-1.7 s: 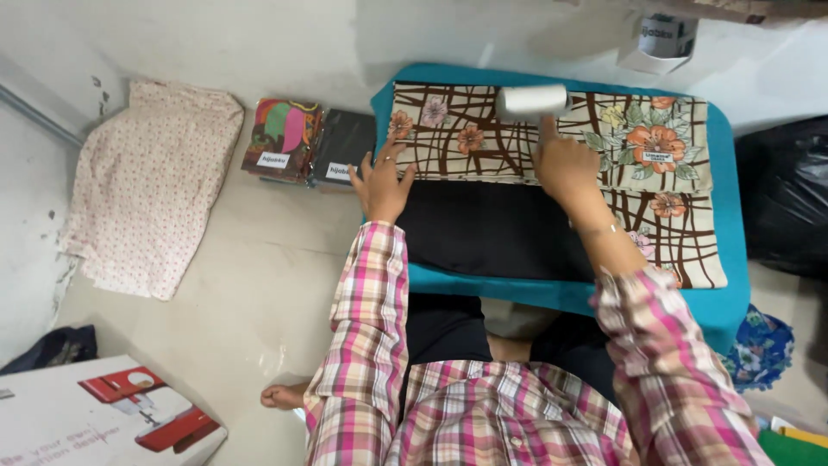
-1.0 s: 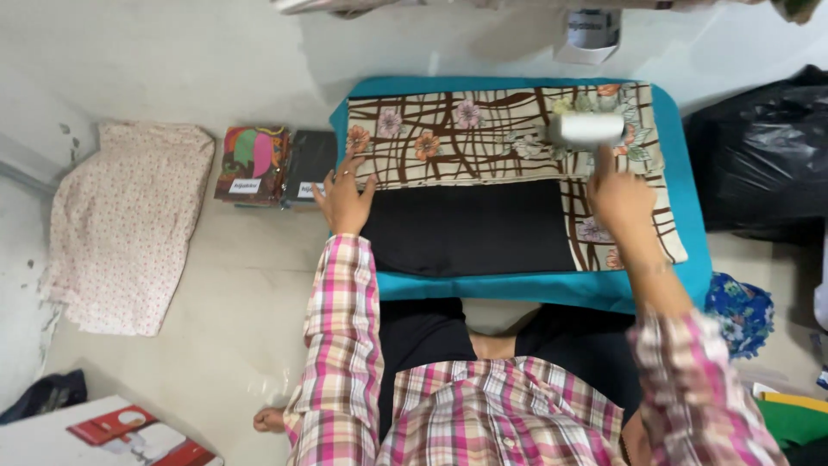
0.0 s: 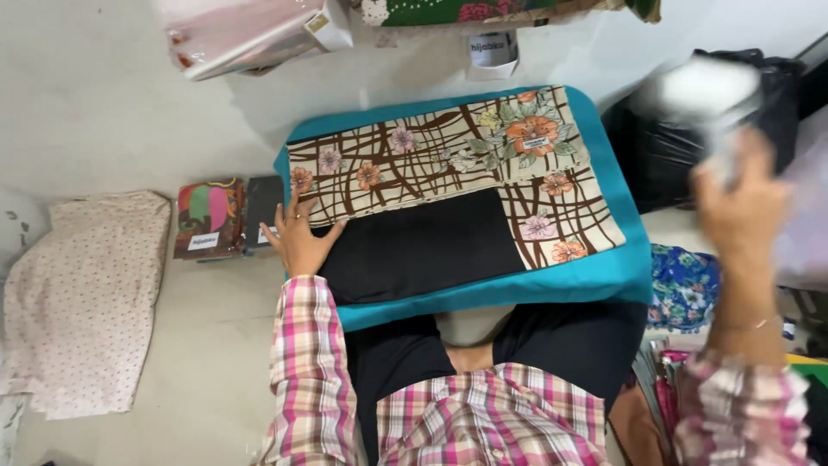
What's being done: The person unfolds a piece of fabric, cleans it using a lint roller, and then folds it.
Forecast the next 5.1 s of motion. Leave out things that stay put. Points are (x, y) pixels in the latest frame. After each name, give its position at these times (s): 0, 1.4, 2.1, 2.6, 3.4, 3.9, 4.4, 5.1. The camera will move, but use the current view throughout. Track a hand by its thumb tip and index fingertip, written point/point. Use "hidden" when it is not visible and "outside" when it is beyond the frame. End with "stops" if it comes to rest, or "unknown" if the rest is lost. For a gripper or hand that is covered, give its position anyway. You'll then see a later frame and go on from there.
black and cream floral fabric: (453, 194) (454, 196) (455, 221) (455, 234) stops
left hand: (346, 224)/(316, 204) (311, 318)/(320, 300) (313, 341)/(304, 339) (324, 246)/(328, 233) (306, 242)/(306, 227) (310, 250)/(317, 239) (308, 252)/(313, 239) (298, 195)/(283, 180)
right hand: (709, 165)/(747, 130) (604, 229)/(614, 224) (635, 266)/(652, 237) (564, 221)/(555, 194) (592, 170)/(587, 161) (601, 177)/(585, 171) (585, 176)/(579, 165) (580, 157)/(577, 135)

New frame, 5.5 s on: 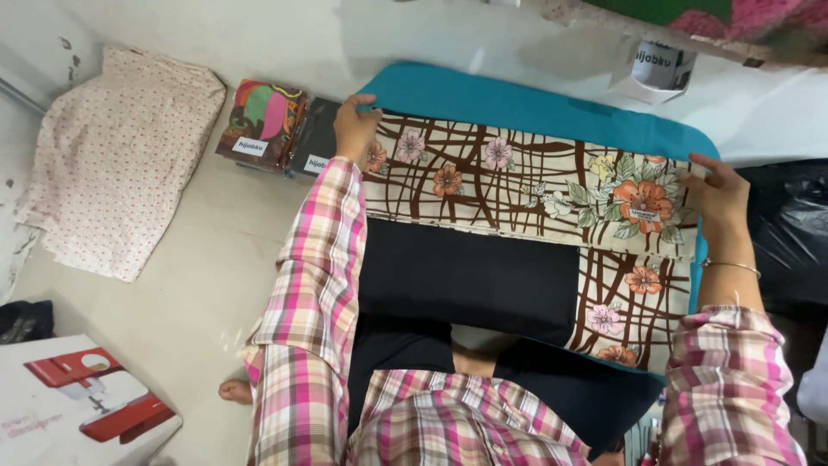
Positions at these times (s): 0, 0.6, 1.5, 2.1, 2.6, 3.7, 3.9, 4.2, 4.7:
black and cream floral fabric: (520, 236) (521, 234) (520, 229) (526, 217) (526, 219) (523, 171) (525, 172) (535, 177) (566, 237)
left hand: (378, 116)/(374, 100) (410, 132)/(422, 102) (440, 162)/(432, 127) (392, 285)/(406, 273) (344, 276)/(361, 266) (377, 103)/(367, 97) (382, 106)/(370, 98) (370, 117)/(364, 109) (357, 145)/(360, 142)
right hand: (684, 176)/(691, 156) (629, 177)/(651, 140) (658, 202)/(687, 182) (661, 366)/(679, 316) (695, 339)/(695, 327) (679, 149)/(684, 151) (679, 143)/(678, 144) (739, 172)/(737, 163) (823, 232)/(826, 220)

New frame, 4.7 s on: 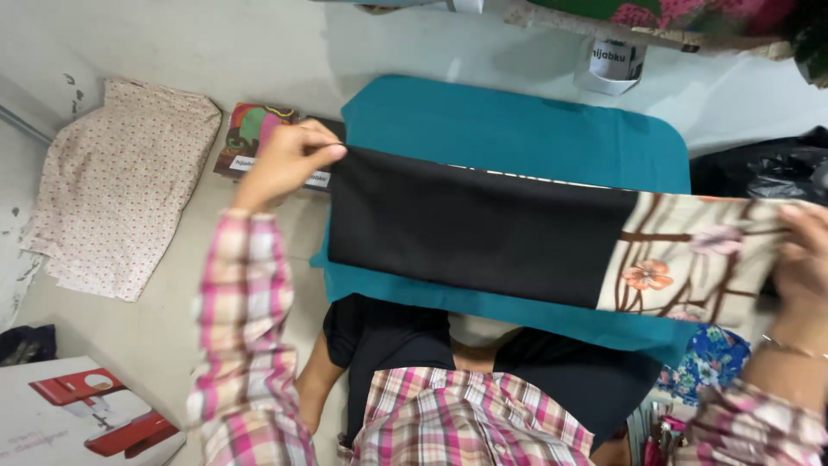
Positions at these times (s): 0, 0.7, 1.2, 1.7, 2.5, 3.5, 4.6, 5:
black and cream floral fabric: (546, 236) (512, 233) (523, 226) stops
white lint roller with gray handle: hidden hidden hidden hidden (713, 144) (479, 235) (463, 219) (467, 225)
left hand: (343, 155)/(346, 153) (384, 174)/(375, 149) (434, 200)/(430, 169) (384, 180)/(369, 155) (391, 179)/(376, 156) (384, 169)/(381, 139) (395, 175)/(377, 162) (409, 170)/(405, 153)
right hand: (794, 223)/(795, 212) (661, 199)/(679, 190) (520, 215)/(532, 183) (820, 220)/(794, 206) (686, 212)/(717, 179) (494, 282)/(498, 242) (473, 259)/(478, 227) (475, 270)/(481, 232)

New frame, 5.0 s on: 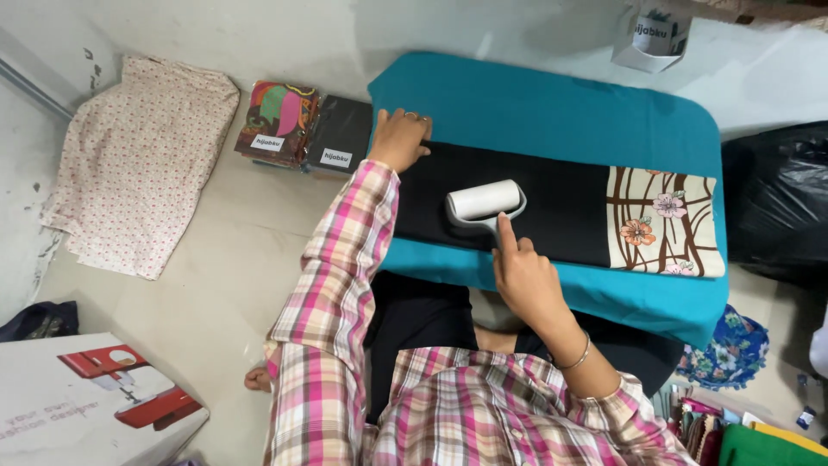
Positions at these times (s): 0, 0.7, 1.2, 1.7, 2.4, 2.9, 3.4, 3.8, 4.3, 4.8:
white lint roller with gray handle: (489, 210) (486, 209) (437, 153) (436, 152) (499, 196) (550, 215) (596, 227) (633, 238) (683, 259) (701, 201)
left hand: (426, 155)/(422, 137) (405, 141)/(395, 130) (391, 171)/(390, 161) (407, 184)/(396, 155) (455, 179)/(440, 145) (450, 177)/(430, 140) (492, 184)/(477, 138) (550, 211)/(544, 168) (550, 214)/(543, 167) (504, 204)/(501, 165)
right hand: (497, 255)/(503, 217) (495, 247)/(497, 213) (444, 192)/(448, 161) (445, 195)/(446, 159) (506, 240)/(512, 201) (549, 257)/(560, 223) (594, 265)/(607, 236) (629, 273)/(646, 245) (669, 296)/(688, 270) (688, 243)/(706, 215)

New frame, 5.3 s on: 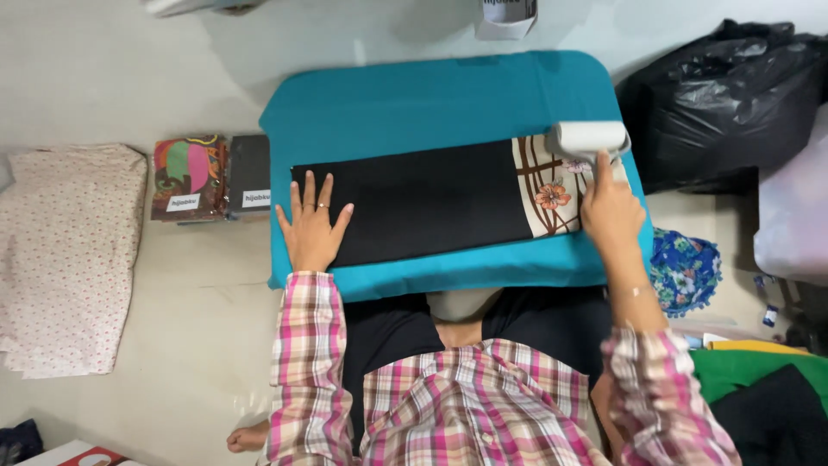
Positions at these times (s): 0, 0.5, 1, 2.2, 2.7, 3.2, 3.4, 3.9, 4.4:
white lint roller with gray handle: (593, 145) (605, 212) (547, 164) (453, 164) (469, 219) (399, 184) (397, 177) (395, 171) (340, 186)
left hand: (351, 207)/(330, 178) (350, 207)/(330, 179) (347, 206)/(327, 177) (345, 206)/(325, 178) (343, 206)/(323, 179) (317, 200)/(317, 180) (316, 199)/(317, 180) (297, 205)/(302, 177) (279, 215)/(261, 183)
right hand: (592, 184)/(603, 155) (602, 255)/(614, 221) (557, 200)/(563, 175) (459, 210)/(466, 185) (474, 265)/(481, 237) (411, 226)/(415, 201) (404, 225)/(410, 198) (401, 219)/(409, 190) (352, 234)/(354, 203)

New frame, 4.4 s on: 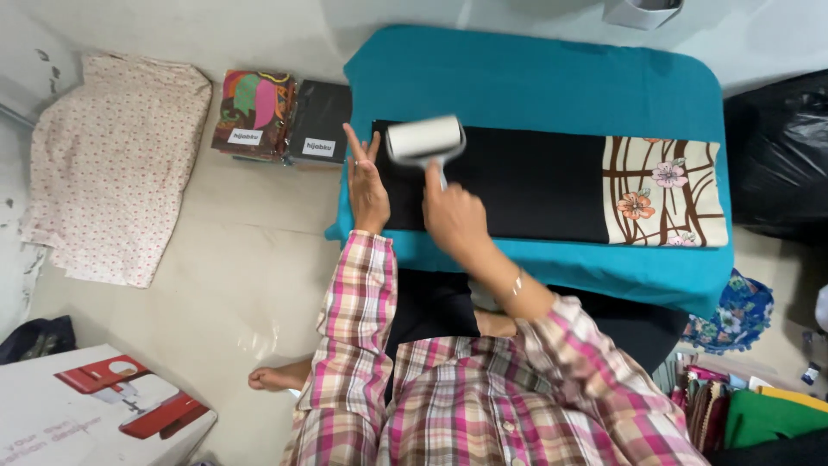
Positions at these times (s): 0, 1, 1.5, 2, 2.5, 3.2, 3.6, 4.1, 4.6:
white lint roller with gray handle: (427, 146) (424, 203) (485, 220) (563, 207) (633, 192) (696, 236) (792, 182) outside hidden
left hand: (364, 164)/(347, 128) (354, 172)/(357, 122) (424, 174)/(405, 137) (432, 181)/(406, 138) (432, 180)/(406, 138) (425, 176)/(403, 138) (423, 176)/(401, 137) (403, 152)/(394, 118) (389, 139)/(391, 135)
right hand: (428, 199)/(437, 167) (433, 256)/(435, 217) (499, 272)/(498, 232) (551, 254)/(567, 224) (620, 238)/(637, 216) (690, 277)/(710, 261) unknown

